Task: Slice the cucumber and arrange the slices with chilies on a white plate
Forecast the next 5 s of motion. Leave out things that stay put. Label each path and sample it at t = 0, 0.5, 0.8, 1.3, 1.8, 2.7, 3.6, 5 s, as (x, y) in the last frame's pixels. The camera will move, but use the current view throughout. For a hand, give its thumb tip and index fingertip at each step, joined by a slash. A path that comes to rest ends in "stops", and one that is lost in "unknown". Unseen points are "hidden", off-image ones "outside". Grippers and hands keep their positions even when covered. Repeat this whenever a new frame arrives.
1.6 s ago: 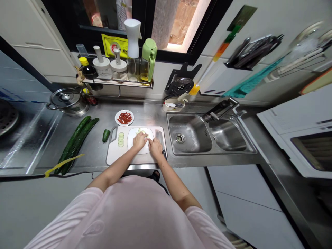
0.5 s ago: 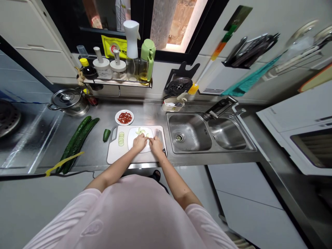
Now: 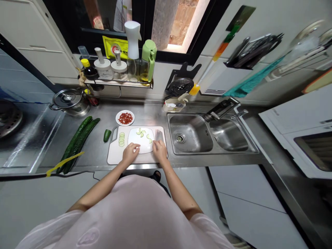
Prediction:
thin cucumber slice: (121, 145) (121, 145) (121, 145) (121, 145) (122, 143) (133, 141) (135, 140) (131, 138)
left hand: (138, 148)/(140, 146) (119, 146)/(115, 145) (119, 146)/(116, 146) (121, 145)/(118, 145) (122, 143)/(120, 143) (133, 142)/(131, 141) (132, 138)/(139, 146) (134, 140)/(129, 138)
right hand: (154, 144)/(153, 142) (155, 147)/(153, 145) (155, 148)/(153, 145) (153, 148)/(151, 145) (152, 147)/(150, 144) (134, 139)/(134, 140) (135, 137)/(135, 138) (137, 137)/(137, 139)

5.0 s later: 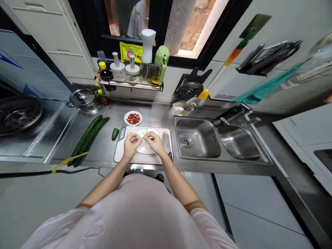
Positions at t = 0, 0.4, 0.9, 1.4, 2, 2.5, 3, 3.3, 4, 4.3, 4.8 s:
thin cucumber slice: (140, 138) (141, 137) (146, 137) (153, 139) stops
left hand: (142, 139)/(138, 137) (143, 139)/(139, 136) (145, 138)/(143, 136) (151, 141)/(150, 140) (151, 141)/(152, 140) (153, 141)/(154, 139) (153, 143)/(156, 141) stops
right hand: (145, 137)/(145, 139) (145, 137)/(145, 139) (149, 137)/(149, 139) (156, 138)/(158, 139) (158, 138)/(159, 138) (159, 136)/(160, 135) (161, 139)/(161, 139) (158, 140)/(161, 138) (157, 141)/(160, 140) (160, 139)/(161, 139) (161, 139)/(161, 139)

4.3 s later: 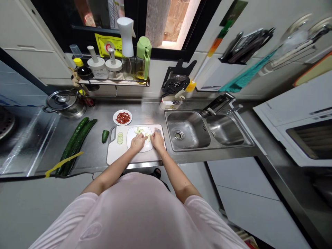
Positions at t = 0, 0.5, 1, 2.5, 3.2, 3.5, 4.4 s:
thin cucumber slice: (120, 142) (120, 142) (120, 142) (120, 142) (120, 142) (119, 141) (126, 137)
left hand: (144, 140)/(148, 137) (144, 141)/(148, 138) (143, 141)/(146, 138) (144, 141)/(147, 138) (118, 143)/(116, 140) (119, 142)/(116, 141) (124, 136)/(122, 135)
right hand: (152, 136)/(153, 135) (153, 135)/(153, 136) (154, 135)/(154, 135) (157, 133)/(156, 132) (157, 141)/(157, 139) (156, 142)/(155, 140) (142, 138)/(142, 135)

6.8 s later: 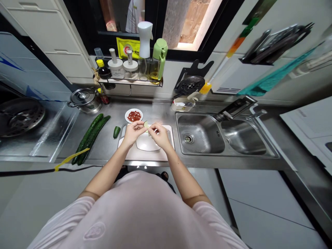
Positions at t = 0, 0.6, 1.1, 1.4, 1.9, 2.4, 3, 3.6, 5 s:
thin cucumber slice: (147, 126) (148, 135) (147, 145) stops
left hand: (147, 129)/(145, 124) (148, 136)/(146, 133) (147, 145)/(146, 141) (146, 144)/(147, 140) (147, 144)/(148, 140) (147, 144)/(148, 140) (147, 144)/(148, 141) (145, 143)/(147, 141) (130, 137)/(127, 136)
right hand: (149, 129)/(149, 132) (150, 138)/(149, 139) (151, 146)/(150, 147) stops

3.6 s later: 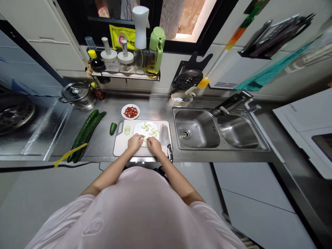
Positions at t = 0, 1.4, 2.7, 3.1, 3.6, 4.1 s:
thin cucumber slice: (127, 132) (127, 132) (138, 126) (141, 124) (139, 118) (140, 119)
left hand: (143, 140)/(144, 137) (127, 134)/(124, 132) (140, 129)/(138, 125) (135, 125)/(141, 134) (141, 122)/(141, 121) (143, 123)/(140, 117)
right hand: (149, 141)/(147, 141) (149, 143)/(147, 142) (141, 126)/(140, 128) (145, 122)/(143, 123) stops

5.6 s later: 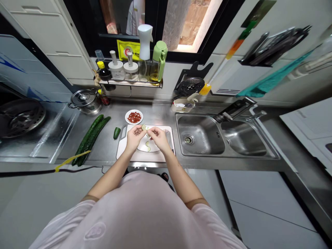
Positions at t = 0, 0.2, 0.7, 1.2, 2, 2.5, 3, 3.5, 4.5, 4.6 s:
thin cucumber slice: (145, 129) (146, 130) (148, 143) stops
left hand: (147, 131)/(144, 128) (145, 132)/(143, 128) (145, 146)/(145, 143) (145, 147)/(146, 146) (145, 150)/(149, 147) (146, 150)/(150, 147) (145, 147)/(148, 145) (145, 150)/(149, 148) stops
right hand: (149, 131)/(148, 132) (149, 133)/(149, 135) (150, 143)/(150, 144) (150, 144)/(150, 145) (150, 144)/(150, 143) (151, 145)/(149, 145) (155, 145)/(154, 144) (153, 146)/(154, 147) (151, 148)/(150, 147) (151, 148)/(150, 147)

